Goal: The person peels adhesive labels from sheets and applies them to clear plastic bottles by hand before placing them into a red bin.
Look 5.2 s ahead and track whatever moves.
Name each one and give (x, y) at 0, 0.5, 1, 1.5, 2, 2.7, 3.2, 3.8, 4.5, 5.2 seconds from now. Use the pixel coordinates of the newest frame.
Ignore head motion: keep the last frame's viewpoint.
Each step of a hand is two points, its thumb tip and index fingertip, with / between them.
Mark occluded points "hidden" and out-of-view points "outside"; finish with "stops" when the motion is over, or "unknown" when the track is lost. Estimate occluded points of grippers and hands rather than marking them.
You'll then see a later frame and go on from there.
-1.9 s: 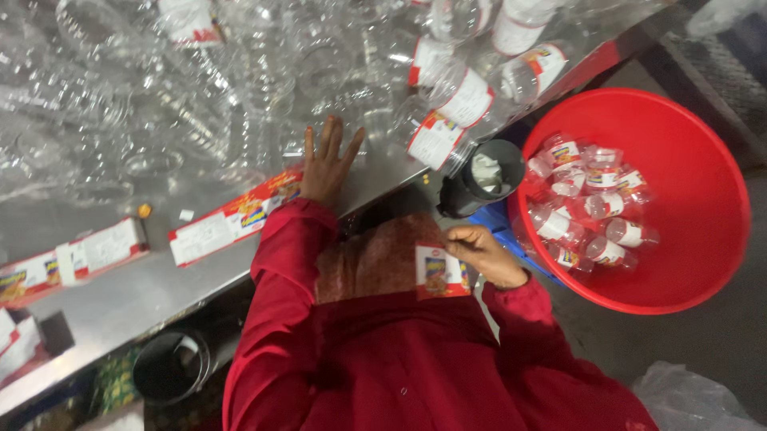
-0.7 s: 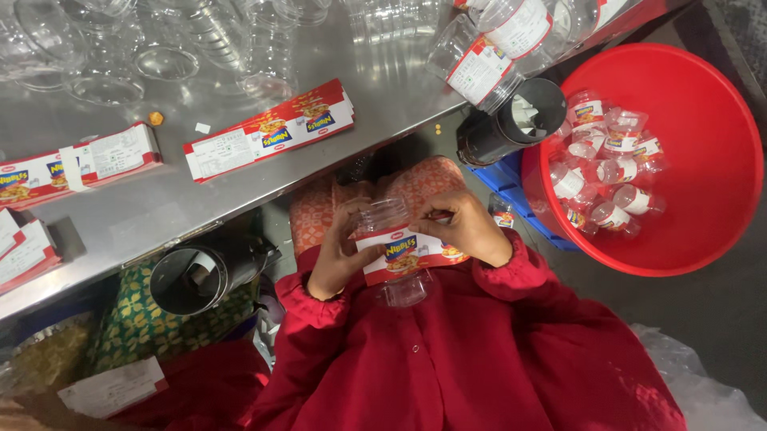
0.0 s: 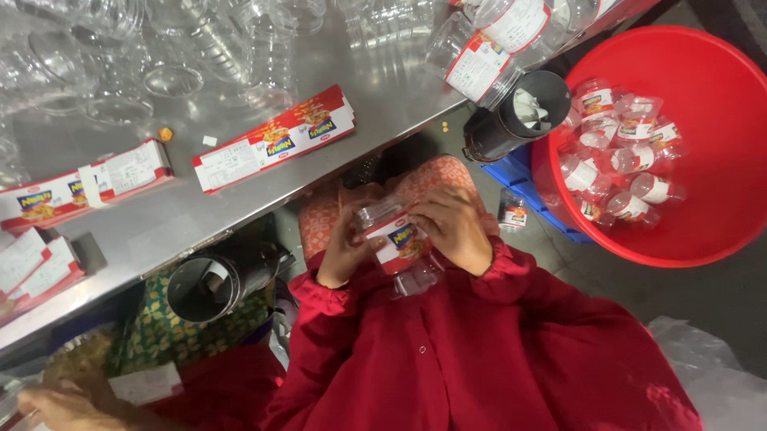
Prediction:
clear plastic jar: (398, 245) (367, 201) (359, 200) (361, 205) (382, 206) hidden hidden hidden hidden hidden
red and white printed label: (400, 242) (347, 208) (356, 210) (360, 205) (372, 207) hidden hidden hidden hidden hidden
red and white printed label: hidden hidden hidden hidden (266, 143) (272, 141) (286, 115) (127, 211) (352, 217) (371, 232)
left hand: (383, 243)/(370, 209) (313, 215)/(327, 220) (318, 220)/(329, 227) (336, 239)/(332, 240) (338, 233)/(330, 221) (315, 144)/(317, 135) (290, 130)/(292, 141) (128, 219)/(133, 235) (344, 230)/(340, 222) (362, 238)/(358, 228)
right hand: (415, 220)/(413, 210) (394, 237)/(398, 194) (391, 247)/(382, 237) (381, 221)/(386, 211) (407, 207)/(413, 153) (652, 142)/(633, 129) (468, 144)/(462, 141) (327, 173)/(310, 144) (349, 207)/(338, 185) (393, 185)/(395, 192)

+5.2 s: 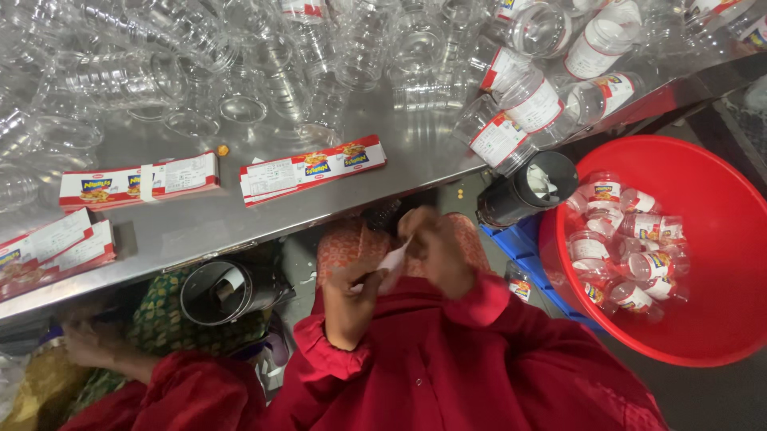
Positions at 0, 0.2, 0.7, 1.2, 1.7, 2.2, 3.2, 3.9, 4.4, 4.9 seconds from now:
red and white printed label: (389, 263) (372, 255) (330, 254) (385, 229) (400, 226) (408, 229) (408, 210) (424, 241) (466, 241) (490, 243)
labelled clear plastic jar: (495, 139) (495, 139) (495, 139) (495, 139) (495, 139) (495, 139) (495, 139) (495, 139) (495, 186) (502, 177)
left hand: (379, 270)/(376, 260) (358, 261)/(356, 257) (306, 261)/(299, 246) (399, 257)/(376, 218) (409, 263)/(393, 223) (400, 255)/(392, 215) (386, 226)/(400, 198) (342, 229)/(361, 217) (99, 78)/(199, 62) (429, 159)/(423, 142)
right hand: (413, 228)/(414, 234) (469, 204)/(444, 198) (393, 263)/(389, 233) (402, 269)/(400, 254) (415, 259)/(418, 256) (551, 181)/(549, 191) (592, 205)/(589, 196) (473, 208)/(462, 203) (470, 222)/(455, 214) (480, 219)/(479, 220)

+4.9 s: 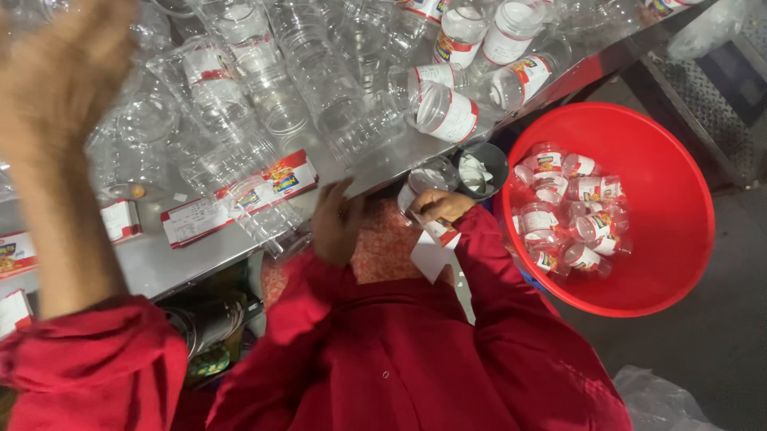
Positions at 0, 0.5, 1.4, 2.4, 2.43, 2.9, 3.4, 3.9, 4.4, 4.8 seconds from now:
red and white printed label: (435, 245) (433, 256) (468, 201) (459, 190) (457, 191) (460, 181) (464, 163) (474, 187) (380, 289) (372, 291)
clear plastic jar: (266, 217) (266, 217) (266, 217) (271, 240) (268, 240) (256, 228) (284, 243) (310, 269) (357, 290) (351, 293)
labelled clear plastic jar: (427, 186) (434, 185) (465, 37) hidden hidden hidden hidden hidden hidden hidden
left hand: (351, 179)/(345, 161) (415, 203)/(425, 183) (426, 83)/(438, 52) (402, 256)/(411, 246) (402, 247)/(412, 241) (402, 200)/(453, 237) (427, 292)/(452, 236) (334, 257)/(300, 215) (348, 290)/(333, 249) (352, 295)/(335, 252)
right hand: (424, 222)/(423, 223) (420, 245)/(415, 244) (465, 177)/(454, 172) (466, 149)/(457, 144) (464, 151)/(455, 146) (463, 156)/(454, 158) (469, 153)/(457, 146) (484, 166)/(475, 168) (389, 273)/(391, 271) (377, 274)/(380, 271)

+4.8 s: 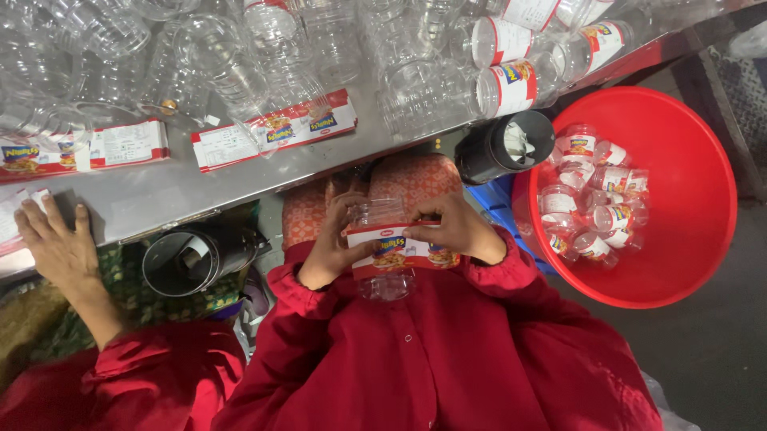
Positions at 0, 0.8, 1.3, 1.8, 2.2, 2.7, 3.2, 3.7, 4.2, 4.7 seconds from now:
red and white printed label: (400, 249) (398, 248) (392, 239) (363, 207) (349, 198) (354, 188) (356, 192) (638, 127) hidden hidden
clear plastic jar: (381, 248) (383, 249) (387, 242) (380, 224) (352, 173) (361, 183) (363, 190) (635, 132) hidden hidden
left hand: (378, 249)/(367, 203) (376, 247)/(365, 203) (377, 245)/(369, 199) (327, 192)/(331, 202) (297, 189)/(304, 196) (324, 207)/(324, 213) (348, 217)/(337, 220) (331, 169)/(316, 146) (314, 146)/(294, 117) (307, 156)/(308, 142)
right hand: (409, 233)/(411, 230) (404, 232)/(413, 227) (405, 221)/(413, 206) (393, 236)/(380, 202) (391, 237)/(386, 219) (380, 206)/(377, 195) (391, 191)/(414, 133) (654, 168)/(662, 156) (646, 166)/(634, 161) (365, 143)/(372, 101)

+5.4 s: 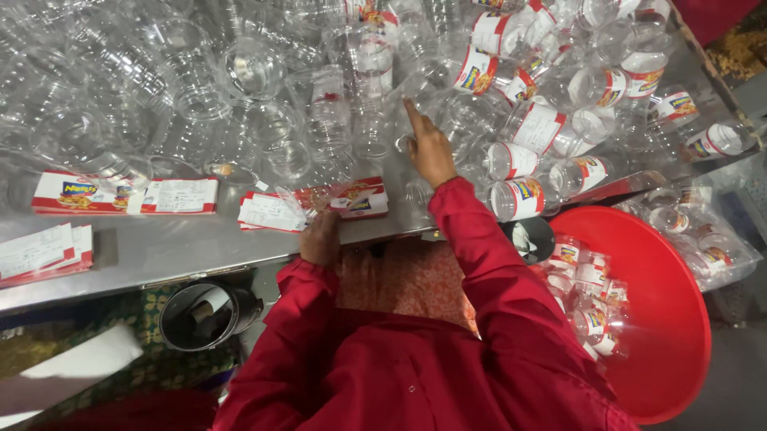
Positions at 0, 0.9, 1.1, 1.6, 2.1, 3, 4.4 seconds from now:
red and white printed label: (312, 205) (368, 243) (385, 280) (397, 280) (382, 264) (400, 247) (392, 249)
left hand: (334, 220)/(336, 216) (338, 266)/(336, 240) (372, 284)/(367, 271) (382, 286)/(383, 280) (360, 273)/(350, 277) (386, 287)/(377, 240) (373, 285)/(360, 245)
right hand: (411, 138)/(409, 101) (392, 228)/(403, 204) (377, 272)/(381, 258) (375, 296)/(386, 274) (471, 237)/(443, 227) (386, 298)/(404, 292) (457, 247)/(451, 251)

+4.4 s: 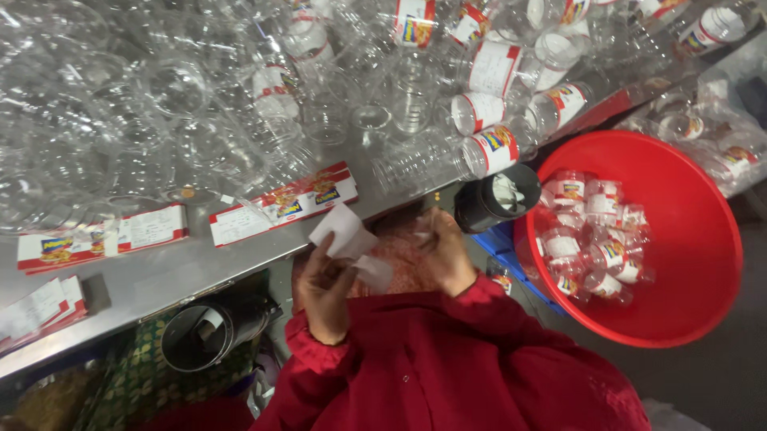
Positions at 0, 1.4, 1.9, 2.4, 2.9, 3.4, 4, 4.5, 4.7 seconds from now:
red and white printed label: (348, 239) (417, 286) (426, 282) (427, 274) (438, 274) (411, 301) (385, 298) stops
clear plastic jar: hidden hidden hidden (343, 195) (323, 214) (374, 296) (376, 301) (375, 301) (380, 298)
left hand: (354, 273)/(332, 236) (329, 227)/(325, 205) (286, 105)/(208, 83) (346, 218)/(360, 203) (341, 208)/(286, 189) (353, 284)/(352, 253) (368, 297)/(356, 261) (366, 299)/(354, 262) (362, 290)/(353, 267)
right hand: (437, 213)/(432, 219) (419, 261)/(414, 263) (426, 256)/(425, 260) (428, 250)/(428, 255) (437, 249)/(436, 252) (417, 278)/(418, 280) (390, 279)/(394, 273) (387, 278)/(395, 263) (391, 273)/(388, 262)

